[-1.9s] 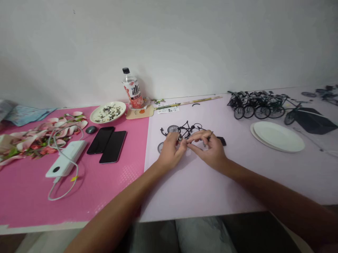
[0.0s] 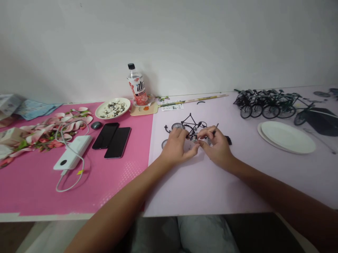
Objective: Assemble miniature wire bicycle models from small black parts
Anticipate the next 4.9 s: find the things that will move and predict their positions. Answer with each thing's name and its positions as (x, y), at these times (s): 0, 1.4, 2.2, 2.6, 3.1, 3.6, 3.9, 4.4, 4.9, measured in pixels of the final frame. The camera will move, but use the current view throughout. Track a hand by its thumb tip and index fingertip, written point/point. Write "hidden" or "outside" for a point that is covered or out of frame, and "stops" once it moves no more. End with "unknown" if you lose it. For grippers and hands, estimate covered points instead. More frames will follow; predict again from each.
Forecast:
black miniature bicycle frame: (190, 126) (194, 124) (192, 131) (191, 132) stops
thin black screwdriver: (215, 131) (206, 134) (204, 141) (202, 142) (202, 137) (207, 134) stops
left hand: (198, 145)/(190, 141) (195, 146)/(191, 141) (195, 146)/(189, 145) (194, 146)/(189, 148) (189, 140)/(185, 144) (189, 141)/(184, 131) (189, 137)/(183, 137) (193, 141)/(181, 145) (195, 143)/(183, 147)
right hand: (198, 140)/(209, 141) (200, 142)/(211, 154) (201, 141)/(207, 151) (199, 142)/(208, 151) (197, 138)/(209, 143) (202, 135)/(219, 143) (202, 134)/(218, 141) stops

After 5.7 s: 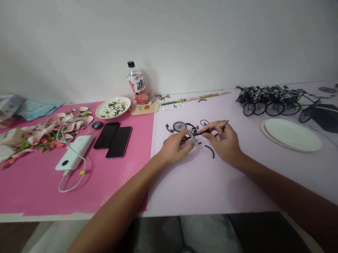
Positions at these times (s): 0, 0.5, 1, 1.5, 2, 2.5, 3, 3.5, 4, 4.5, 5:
black miniature bicycle frame: (191, 132) (169, 117) (194, 132) (204, 118) (207, 113) (202, 121) (199, 125) (194, 130) (194, 132) stops
thin black screwdriver: (222, 128) (235, 115) (216, 124) (236, 112) (239, 112) (231, 113) (225, 117) (219, 122) (217, 123) (219, 123) (221, 123)
left hand: (193, 143)/(192, 140) (165, 119)/(169, 124) (185, 127)/(191, 136) (149, 126)/(146, 131) (129, 137)/(128, 141) (132, 137)/(128, 140) (139, 127)/(132, 129) (183, 132)/(182, 133) (188, 135)/(184, 144) (119, 144)/(112, 137) (114, 129)/(110, 134)
right hand: (203, 133)/(219, 136) (218, 118)/(228, 119) (200, 135)/(213, 133) (213, 116)/(229, 118) (217, 113)/(233, 115) (211, 118)/(225, 121) (207, 123)/(220, 125) (202, 128)/(215, 130) (201, 129)/(213, 132) (203, 128)/(215, 131) (204, 128)/(217, 130)

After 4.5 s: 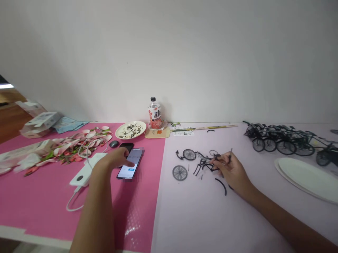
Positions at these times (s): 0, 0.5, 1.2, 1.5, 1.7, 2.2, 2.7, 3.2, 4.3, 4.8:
black miniature bicycle frame: (204, 164) (206, 164) (208, 165) (207, 165) (207, 165) (207, 164) (207, 164) (207, 163) (197, 153) (198, 157)
thin black screwdriver: (230, 156) (232, 156) (234, 157) (234, 157) (234, 157) (233, 156) (234, 156) (234, 156) (216, 144) (215, 153)
left hand: (132, 165)/(127, 157) (131, 149)/(126, 154) (133, 154)/(129, 155) (134, 155)/(128, 157) (137, 161)/(129, 159) (138, 160)/(128, 156) (135, 153)/(128, 157) (131, 147)/(129, 154) (191, 157)/(194, 159) (194, 160)/(193, 156)
right hand: (214, 159)/(227, 163) (215, 160)/(229, 163) (214, 162)/(229, 164) (215, 162)/(229, 164) (215, 162)/(229, 163) (214, 162)/(229, 162) (215, 161)/(229, 162) (215, 161)/(230, 163) (202, 149)/(213, 151) (203, 155)/(213, 158)

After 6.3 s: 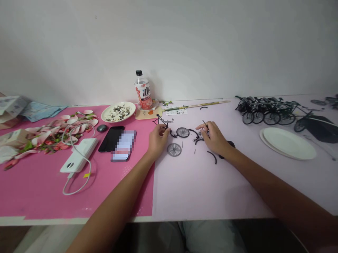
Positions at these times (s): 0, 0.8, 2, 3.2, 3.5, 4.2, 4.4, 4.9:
black miniature bicycle frame: (163, 122) (165, 125) (173, 125) (186, 128) (187, 129) (186, 131) (185, 131) (183, 131)
thin black screwdriver: (206, 126) (206, 130) (205, 129) (207, 133) (207, 133) (203, 133) stops
left hand: (170, 129)/(166, 127) (172, 131)/(170, 130) (184, 130)/(176, 130) (192, 138)/(187, 133) (191, 139)/(188, 134) (196, 145)/(187, 136) (195, 142)/(187, 136) (194, 142)/(187, 137)
right hand: (202, 130)/(205, 133) (198, 134)/(206, 136) (189, 138)/(202, 138) (190, 140)/(205, 141) (191, 140)/(206, 141) (191, 141)/(204, 140) stops

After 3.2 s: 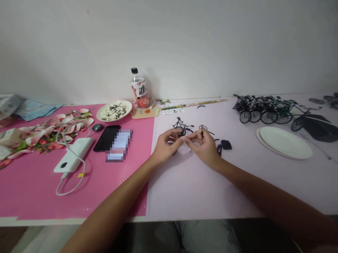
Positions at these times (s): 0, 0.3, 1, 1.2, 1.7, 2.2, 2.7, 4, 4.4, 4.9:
black miniature bicycle frame: (181, 128) (183, 129) (182, 130) (180, 130) (179, 130) (169, 125) (169, 124) (166, 125) (168, 126) (170, 126)
thin black screwdriver: (202, 132) (203, 132) (199, 132) (199, 132) (199, 130) (204, 124) (198, 132) (202, 128) (200, 131) (199, 130)
left hand: (187, 137)/(183, 133) (187, 138)/(184, 133) (191, 144)/(183, 136) (190, 142)/(182, 135) (189, 142)/(183, 136) (180, 132)/(172, 128) (178, 134)/(174, 129) (178, 133)/(172, 129) (179, 134)/(175, 130) (179, 136)/(176, 131)
right hand: (185, 139)/(200, 140) (186, 139)/(201, 141) (186, 140)/(199, 140) (187, 139)/(200, 139) (186, 140)/(199, 138) (197, 129)/(205, 132) (193, 137)/(201, 138) (203, 133)/(202, 136) (195, 138)/(202, 137) (196, 136)/(200, 136)

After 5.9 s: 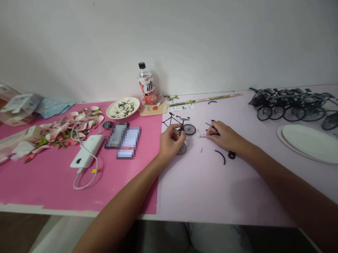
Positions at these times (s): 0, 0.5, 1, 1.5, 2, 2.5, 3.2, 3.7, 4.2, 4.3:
black miniature bicycle frame: (174, 122) (176, 124) (180, 122) (180, 123) (182, 124) (185, 124) (199, 137) (204, 143) stops
thin black screwdriver: (213, 129) (208, 129) (207, 128) (204, 132) (201, 132) (214, 129) (225, 135) (226, 130) stops
left hand: (185, 132)/(182, 128) (187, 135)/(184, 130) (187, 136)/(185, 130) (187, 136)/(185, 130) (190, 136)/(187, 130) (189, 134)/(188, 129) (201, 140)/(205, 135) (203, 142)/(205, 145) (202, 144)/(203, 142) (203, 144)/(203, 141)
right hand: (208, 137)/(216, 135) (207, 136)/(210, 137) (204, 135)/(209, 135) (201, 139)/(208, 139) (198, 140)/(206, 139) (206, 131)/(212, 135) (208, 135)/(221, 142) (205, 134)/(216, 138) stops

